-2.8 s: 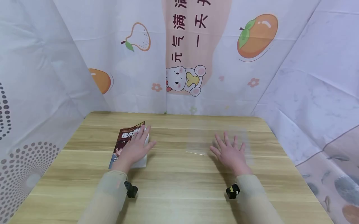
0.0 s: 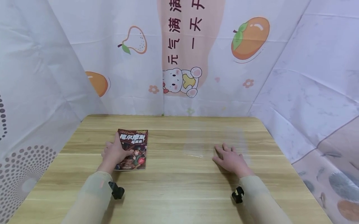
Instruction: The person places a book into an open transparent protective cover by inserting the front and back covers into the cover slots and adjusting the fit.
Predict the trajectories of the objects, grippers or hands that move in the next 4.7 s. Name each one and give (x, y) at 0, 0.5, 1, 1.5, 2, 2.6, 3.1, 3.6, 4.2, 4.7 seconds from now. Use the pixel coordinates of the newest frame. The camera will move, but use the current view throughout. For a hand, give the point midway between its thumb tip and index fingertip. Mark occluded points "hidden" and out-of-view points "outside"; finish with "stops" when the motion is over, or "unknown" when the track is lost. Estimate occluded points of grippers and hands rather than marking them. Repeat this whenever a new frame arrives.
dark red paperback book: (130, 149) (131, 146) (131, 145) (133, 141) (138, 138) (141, 135) (144, 134) (145, 134) (148, 134) (152, 133)
transparent plastic book cover: (215, 142) (215, 142) (215, 142) (214, 142) (211, 144) hidden hidden (193, 148) (187, 150) (182, 152)
left hand: (126, 142) (123, 141) (123, 138) (125, 135) (130, 130) (133, 127) (136, 126) (138, 127) (140, 127) (145, 124)

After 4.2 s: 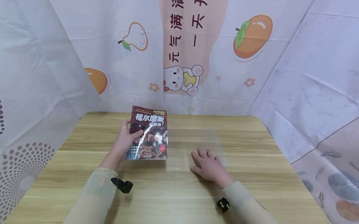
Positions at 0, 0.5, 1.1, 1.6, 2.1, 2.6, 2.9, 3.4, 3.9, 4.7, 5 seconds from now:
dark red paperback book: (148, 133) (153, 131) (158, 131) (159, 131) (161, 133) (167, 135) (172, 139) (180, 144) (183, 150) stops
transparent plastic book cover: (187, 149) (182, 151) (176, 154) (171, 155) stops
left hand: (141, 125) (145, 123) (150, 124) (151, 123) (154, 124) (160, 127) (164, 130) (174, 136) (176, 143) stops
right hand: (194, 160) (191, 164) (187, 167) (184, 167) (192, 156) (201, 147) (207, 145) (209, 144) (204, 149) (200, 153) (200, 153)

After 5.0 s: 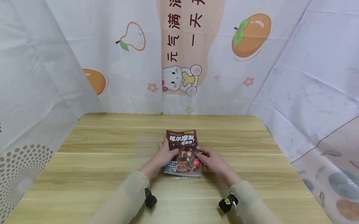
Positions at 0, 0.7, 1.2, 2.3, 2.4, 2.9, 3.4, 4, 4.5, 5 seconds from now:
dark red paperback book: (182, 152) (181, 152) (181, 152) (182, 153) (182, 153) (183, 154) (183, 154) (183, 154) (187, 155) (192, 154)
transparent plastic book cover: (168, 156) (168, 156) (168, 156) (168, 156) (168, 156) (168, 156) (168, 156) (167, 156) (170, 156) (177, 157)
left hand: (174, 143) (179, 146) (181, 150) (181, 148) (180, 148) (176, 153) (175, 157) (171, 157) (174, 157) (181, 157)
right hand: (199, 153) (199, 153) (199, 153) (199, 153) (199, 153) (199, 154) (198, 154) (198, 154) (203, 154) (209, 153)

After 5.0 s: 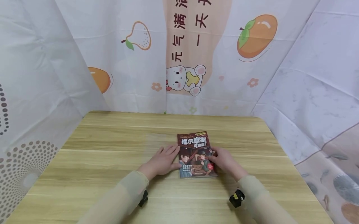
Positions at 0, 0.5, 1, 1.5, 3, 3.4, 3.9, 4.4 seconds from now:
transparent plastic book cover: (180, 156) (185, 156) stops
right hand: (212, 154) (215, 152) (220, 156) (219, 153) (202, 140) (198, 141) (190, 145) (186, 148)

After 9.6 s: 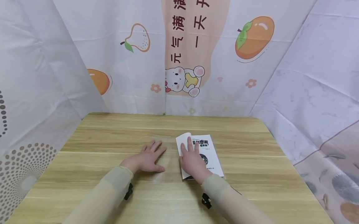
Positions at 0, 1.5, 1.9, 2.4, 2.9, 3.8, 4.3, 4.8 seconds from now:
right hand: (184, 152) (181, 153) (181, 152) (180, 153) (179, 153) (177, 154) stops

